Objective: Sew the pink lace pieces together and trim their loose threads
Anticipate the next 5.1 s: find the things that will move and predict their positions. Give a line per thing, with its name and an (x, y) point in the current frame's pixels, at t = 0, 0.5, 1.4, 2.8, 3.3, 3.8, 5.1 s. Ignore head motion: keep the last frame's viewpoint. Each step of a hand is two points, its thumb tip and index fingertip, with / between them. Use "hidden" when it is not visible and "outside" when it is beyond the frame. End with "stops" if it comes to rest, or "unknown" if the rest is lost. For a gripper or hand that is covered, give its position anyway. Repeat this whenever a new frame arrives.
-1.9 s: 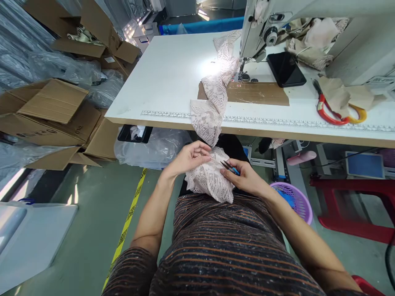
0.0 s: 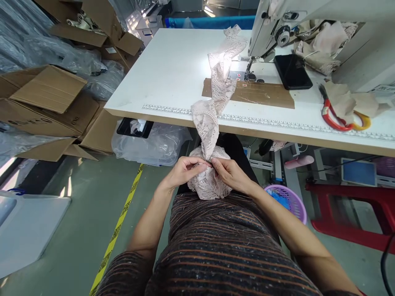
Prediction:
blue-handled thread snips: (212, 163) (212, 162) (229, 150) (209, 158) (222, 168) (244, 160) (223, 167)
pink lace piece: (206, 125) (206, 125) (208, 125) (206, 179) (209, 179) (215, 174) (208, 175)
left hand: (210, 168)/(211, 169) (208, 166)/(207, 170) (202, 163)/(204, 164) (206, 162)/(206, 166) (199, 153)/(204, 156) (194, 166)/(195, 161) (206, 168)/(208, 146)
right hand: (211, 161)/(219, 176) (211, 160)/(215, 174) (216, 146)/(220, 155) (210, 157)/(209, 169) (210, 167)/(213, 169) (230, 163)/(231, 166) (208, 176)/(213, 178)

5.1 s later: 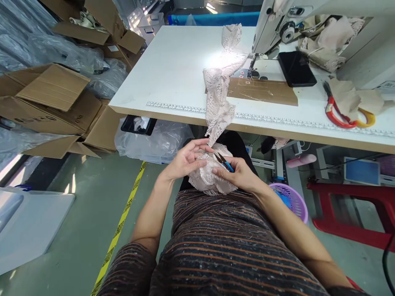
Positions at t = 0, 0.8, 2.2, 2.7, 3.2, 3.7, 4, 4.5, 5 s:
blue-handled thread snips: (225, 164) (242, 155) (215, 147) (219, 148) (218, 145) (231, 154) (226, 184) (227, 157) (212, 149)
chain of pink lace pieces: (218, 86) (218, 86) (224, 81) (224, 82) (224, 82) (227, 87) (228, 85) stops
pink lace piece: hidden hidden (209, 113) (209, 113) (209, 113) (210, 132) (217, 175) (217, 169) (212, 170)
pink lace piece: (220, 118) (219, 118) (213, 171) (213, 169) (213, 169) (197, 165) hidden hidden hidden
left hand: (208, 164)/(210, 142) (215, 142)/(209, 138) (209, 157)/(210, 157) (209, 155)/(210, 157) (210, 158)/(210, 161) (194, 146)/(194, 150) (206, 142)/(209, 149) (216, 154)/(215, 153) (210, 152)/(208, 156)
right hand: (211, 171)/(215, 174) (232, 153)/(230, 154) (217, 144)/(212, 159) (219, 146)/(217, 160) (215, 148)/(217, 158) (216, 152)/(223, 163) (216, 187)/(225, 195) (226, 159)/(224, 168) (213, 147)/(215, 160)

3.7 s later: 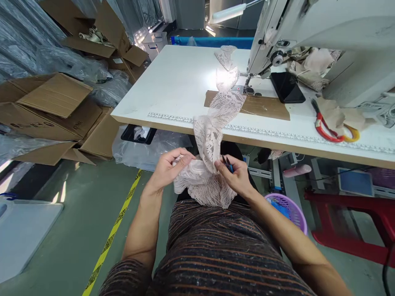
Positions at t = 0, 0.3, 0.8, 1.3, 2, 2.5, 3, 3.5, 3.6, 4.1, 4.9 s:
blue-handled thread snips: (229, 165) (224, 195) (225, 167) (210, 159) (209, 158) (226, 163) (245, 166) (248, 178) (244, 182) (233, 197) (226, 162)
pink lace piece: (209, 144) (216, 187) (216, 180) (211, 180) (208, 182) (211, 180) (216, 179) (214, 184) (217, 187) (210, 196) (211, 181)
left hand: (194, 157)/(194, 160) (205, 153)/(208, 160) (215, 164)/(214, 164) (209, 163)/(207, 167) (207, 162)/(206, 167) (195, 148)/(204, 157) (197, 171)/(199, 170) (198, 163)/(201, 163) (204, 164)/(208, 163) (208, 158)/(211, 147) (210, 171)/(211, 165)
right hand: (215, 163)/(221, 173) (215, 198)/(224, 207) (225, 169)/(223, 179) (211, 157)/(213, 170) (209, 157)/(212, 170) (213, 165)/(216, 170) (228, 169)/(230, 173) (231, 186)/(230, 189) (227, 191)/(226, 195) (215, 212)/(207, 213) (210, 164)/(216, 170)

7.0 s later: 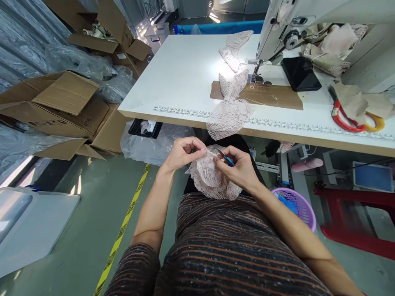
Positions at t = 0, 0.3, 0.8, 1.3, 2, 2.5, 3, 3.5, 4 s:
blue-handled thread snips: (226, 159) (226, 156) (226, 152) (224, 149) (223, 153) (223, 151) (228, 145) (342, 65) (310, 117)
pink lace piece: (212, 171) (211, 170) (212, 171) (212, 170) (211, 171) (212, 171) (213, 164) (269, 115) (282, 108)
pink lace piece: (229, 118) (229, 118) (229, 118) (229, 118) (229, 118) (229, 118) (229, 118) (221, 117) (224, 127)
left hand: (209, 155)/(201, 154) (208, 154)/(201, 142) (206, 150)/(203, 138) (205, 151)/(203, 148) (205, 152)/(198, 149) (205, 155)/(204, 138) (207, 144)/(206, 129) (207, 130)/(203, 137) (219, 145)/(219, 156)
right hand: (215, 161)/(220, 164) (214, 159)/(215, 155) (209, 156)/(213, 153) (209, 155)/(213, 158) (211, 160)/(211, 160) (207, 155)/(210, 159) (213, 148)/(213, 151) (310, 74)/(311, 82) (290, 114)/(284, 113)

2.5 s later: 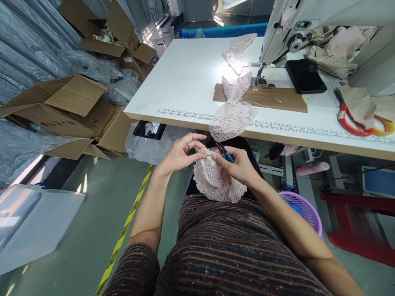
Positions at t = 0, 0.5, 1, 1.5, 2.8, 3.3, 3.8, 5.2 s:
blue-handled thread snips: (225, 154) (230, 147) (347, 69) (314, 120) (250, 153) (240, 158) (229, 157) (219, 154)
chain of pink lace pieces: (236, 90) (236, 90) (236, 90) (233, 93) (231, 82) (233, 82) (232, 81) (231, 91)
pink lace piece: (214, 173) (215, 166) (272, 119) (286, 112) stops
pink lace piece: (232, 120) (232, 120) (224, 119) (226, 130) (233, 171) (229, 173) (226, 169) (221, 176)
left hand: (208, 157)/(206, 140) (210, 146)/(209, 131) (210, 132)/(206, 139) (222, 147)/(221, 158) (232, 193)/(236, 221) (240, 189)/(245, 220) (231, 186)/(231, 189) (216, 169)/(216, 172)
right hand: (209, 157)/(213, 161) (215, 150)/(216, 153) (314, 78)/(315, 85) (294, 117)/(288, 116) (235, 155)/(233, 163) (226, 158)/(228, 164) (218, 160)/(225, 163) (219, 152)/(218, 165)

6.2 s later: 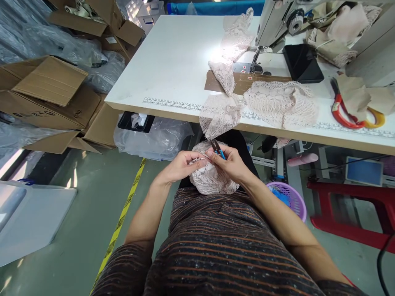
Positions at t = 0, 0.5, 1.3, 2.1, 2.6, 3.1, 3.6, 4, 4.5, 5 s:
blue-handled thread snips: (218, 150) (214, 160) (233, 143) (227, 169) (220, 145) (211, 155) (238, 152) (240, 158) (234, 183) (226, 154)
pink lace piece: (221, 114) (221, 114) (218, 119) (212, 169) (211, 168) (210, 169) (213, 167) (210, 168) (208, 169) (203, 175)
left hand: (210, 164)/(209, 166) (209, 161)/(210, 165) (213, 145)/(209, 150) (215, 164)/(213, 164) (209, 158)/(207, 161) (209, 160)/(206, 165) (196, 159)/(199, 152) (187, 163)/(190, 163) (193, 144)/(191, 140) (206, 149)/(203, 150)
right hand: (206, 153)/(207, 159) (215, 156)/(217, 172) (218, 144)/(222, 146) (214, 167)/(214, 170) (219, 145)/(216, 156) (211, 153)/(215, 165) (224, 155)/(227, 160) (226, 162)/(227, 164) (218, 190)/(213, 193) (204, 157)/(210, 159)

